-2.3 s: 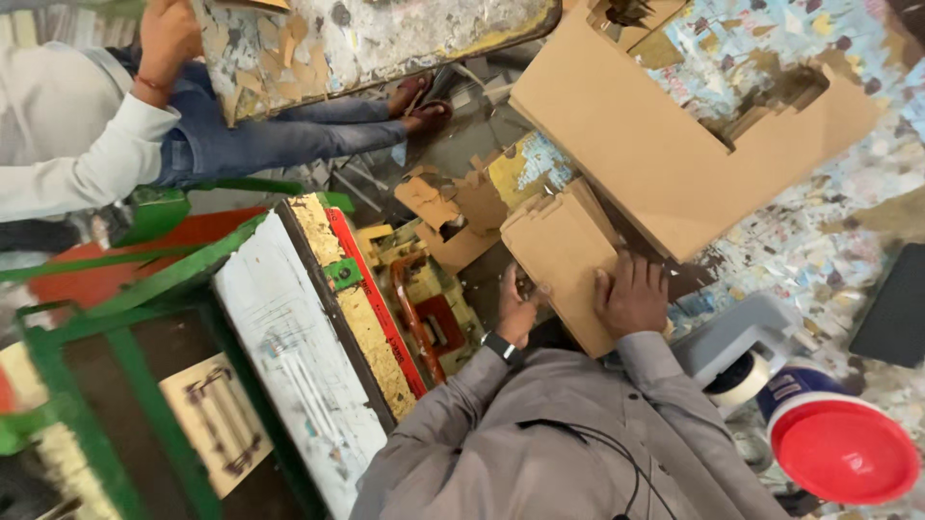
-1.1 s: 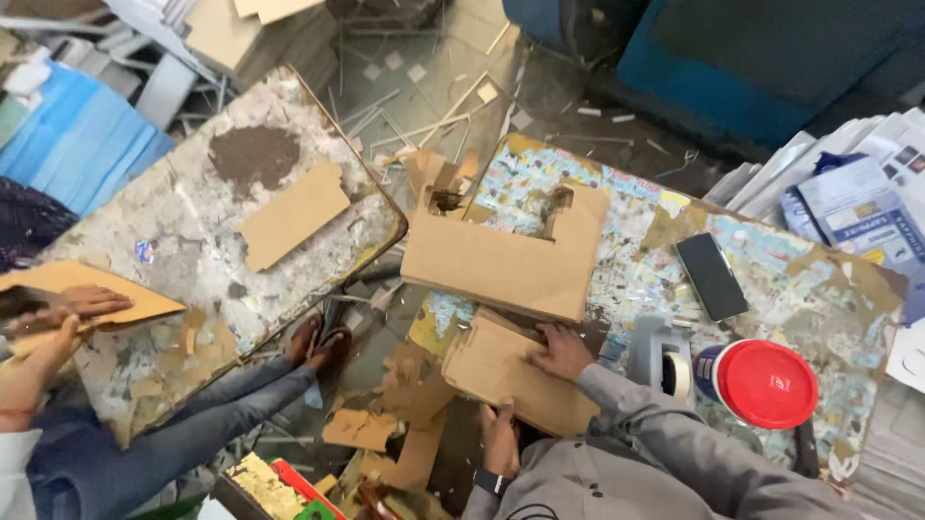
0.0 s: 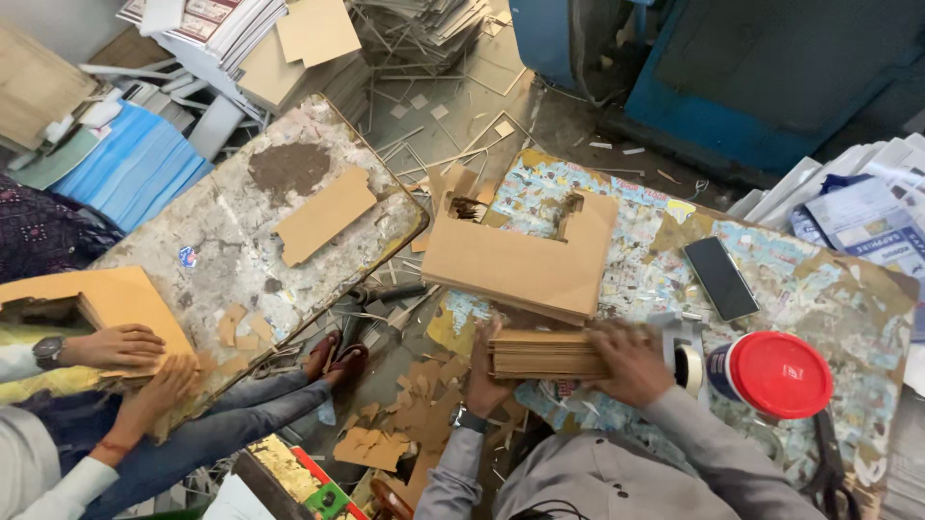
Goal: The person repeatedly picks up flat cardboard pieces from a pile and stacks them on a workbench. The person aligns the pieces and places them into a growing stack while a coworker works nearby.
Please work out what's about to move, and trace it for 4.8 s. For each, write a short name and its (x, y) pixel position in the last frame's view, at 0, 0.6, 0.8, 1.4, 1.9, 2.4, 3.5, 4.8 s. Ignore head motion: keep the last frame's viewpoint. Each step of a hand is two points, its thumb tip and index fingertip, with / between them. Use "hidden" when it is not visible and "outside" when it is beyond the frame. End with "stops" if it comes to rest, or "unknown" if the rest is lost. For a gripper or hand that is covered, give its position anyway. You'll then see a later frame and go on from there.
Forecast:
stack of brown cardboard blanks: (552, 354) (565, 357) (565, 357) (565, 349) (563, 348) (555, 347) (554, 347) (563, 376)
left hand: (532, 374)/(496, 322) (531, 384)/(489, 321) (529, 376)/(488, 321) (499, 368)/(465, 326) (495, 375)/(483, 357) (509, 391)/(501, 378) (542, 405)/(555, 400) (508, 375)/(445, 303)
right hand: (590, 390)/(587, 331) (606, 385)/(640, 317) (603, 380)/(650, 319) (615, 372)/(636, 321) (613, 372)/(629, 325) (607, 368)/(620, 326) (607, 362)/(617, 331) (586, 366)/(600, 328)

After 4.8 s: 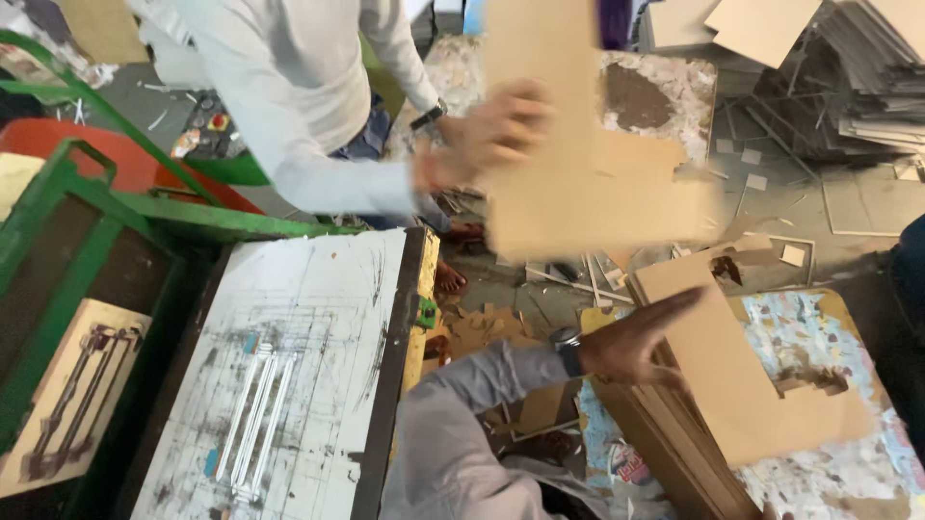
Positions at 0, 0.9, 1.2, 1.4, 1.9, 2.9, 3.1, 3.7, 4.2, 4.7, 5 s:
stack of brown cardboard blanks: (676, 445) (686, 414) (684, 417) (701, 411) (705, 416) (708, 418) (709, 416) (706, 419) (687, 428) stops
thin bunch of brown cardboard blanks: hidden hidden hidden hidden hidden hidden hidden hidden (698, 371) (663, 385) (657, 385)
left hand: (682, 396)/(699, 295) (634, 400)/(665, 332) (633, 394)/(663, 333) (640, 391)/(668, 331) (651, 400)/(669, 334) (642, 361)/(656, 323) (641, 361)/(658, 332) (643, 358)/(651, 348) (639, 296)/(643, 297) (605, 303)/(570, 266) (606, 322)/(608, 291)
right hand: (707, 462)/(765, 455) (698, 476)/(778, 457) (802, 475)/outside outside (708, 479)/(788, 465) (708, 481)/(787, 471) (709, 481)/(781, 465) (711, 485)/(779, 462) (714, 487)/(779, 473) (715, 492)/(767, 486) (719, 492)/(770, 486)

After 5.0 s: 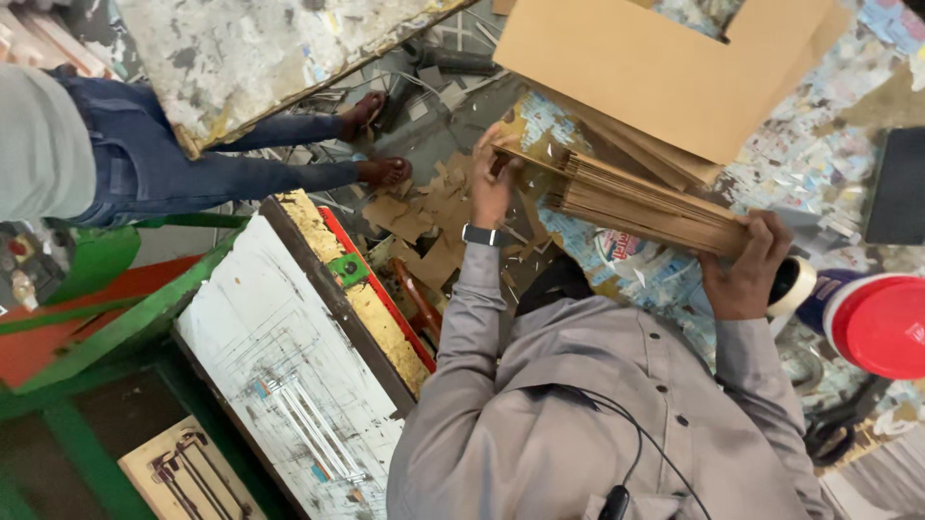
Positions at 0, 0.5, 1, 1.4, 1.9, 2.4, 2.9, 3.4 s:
thin bunch of brown cardboard blanks: (600, 183) (618, 186) (575, 38) (646, 129) (639, 167) hidden hidden hidden
left hand: (516, 155)/(499, 121) (507, 144)/(524, 126) (542, 88)/(528, 71) (635, 140)/(642, 128) (596, 124)/(628, 98) (570, 146)/(575, 148) (519, 157)/(544, 117) (558, 176)/(554, 166)
right hand: (701, 249)/(742, 221) (703, 247)/(747, 216) (694, 251)/(744, 218) (695, 258)/(741, 227) (702, 254)/(735, 216) (697, 247)/(760, 201) (690, 245)/(752, 193) (692, 247)/(753, 196)

